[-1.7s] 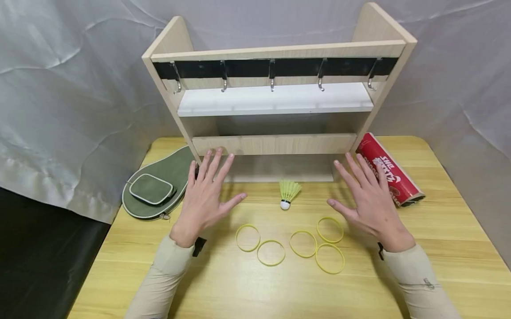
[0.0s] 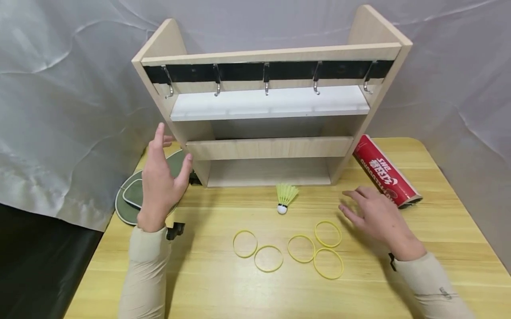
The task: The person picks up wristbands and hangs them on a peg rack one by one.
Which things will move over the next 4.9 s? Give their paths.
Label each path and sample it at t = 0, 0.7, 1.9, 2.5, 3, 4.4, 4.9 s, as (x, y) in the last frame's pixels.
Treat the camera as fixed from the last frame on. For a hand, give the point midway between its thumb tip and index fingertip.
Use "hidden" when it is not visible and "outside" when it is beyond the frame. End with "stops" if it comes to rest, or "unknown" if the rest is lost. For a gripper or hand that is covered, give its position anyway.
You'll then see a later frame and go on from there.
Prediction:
yellow wristband: (327, 234) (327, 234) (331, 227) (332, 190) (340, 162) (368, 107) (365, 105)
left hand: (180, 140) (183, 145) (183, 149) stops
right hand: (343, 201) (331, 218) (338, 217) (347, 188) (359, 161) (390, 108) (382, 126)

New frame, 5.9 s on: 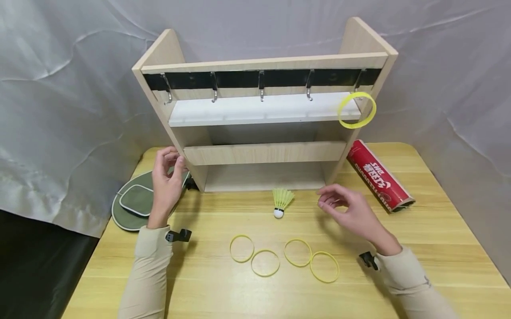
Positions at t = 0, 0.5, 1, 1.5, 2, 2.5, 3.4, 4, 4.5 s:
yellow wristband: (298, 253) (298, 253) (298, 253) (298, 253) (298, 253) (302, 249) (304, 201) (312, 164) (314, 135)
right hand: (320, 200) (309, 216) (304, 229) (303, 238) (306, 244) (311, 240) (317, 204) (328, 173) (332, 145)

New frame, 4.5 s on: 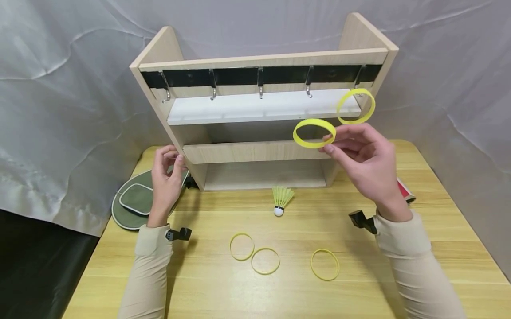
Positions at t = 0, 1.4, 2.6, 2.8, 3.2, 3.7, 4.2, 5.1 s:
yellow wristband: (314, 133) (314, 109) (307, 108) stops
right hand: (331, 142) (331, 123) (330, 186) (326, 197) (318, 219) (323, 238) (325, 252) (324, 250)

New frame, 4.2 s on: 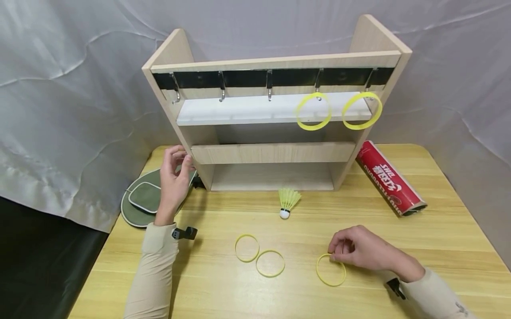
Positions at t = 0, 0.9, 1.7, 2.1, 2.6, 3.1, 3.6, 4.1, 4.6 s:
yellow wristband: (331, 269) (331, 268) (311, 242) (301, 222) (288, 199) (279, 174) (271, 147) (273, 117) (271, 112)
right hand: (331, 257) (330, 254) (321, 232) (313, 214) (305, 196) (298, 171) (294, 148) (295, 123) (293, 118)

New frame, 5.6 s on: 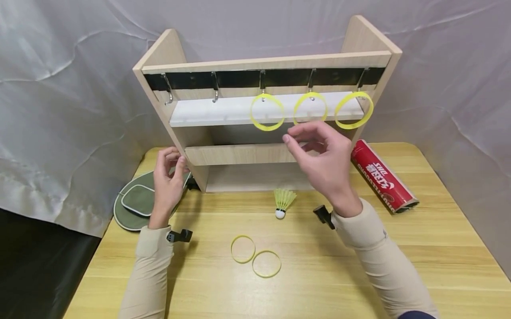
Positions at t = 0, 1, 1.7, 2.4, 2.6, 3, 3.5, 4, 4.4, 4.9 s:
yellow wristband: (267, 264) (267, 264) (267, 264) (267, 264) (267, 264) (267, 264) (267, 266) (268, 267) (266, 260) (263, 253)
right hand: (289, 136) (271, 200) (266, 234) (270, 247) (271, 250) (273, 254) (274, 256) (275, 255) (273, 251) (273, 247)

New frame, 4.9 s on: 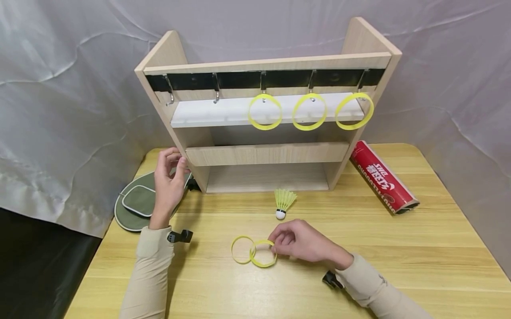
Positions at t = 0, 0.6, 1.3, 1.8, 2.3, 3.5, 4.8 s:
yellow wristband: (263, 253) (259, 238) (253, 213) (245, 198) (238, 179) (220, 120) (219, 115)
right hand: (273, 247) (270, 237) (266, 215) (258, 201) (254, 184) (236, 127) (238, 133)

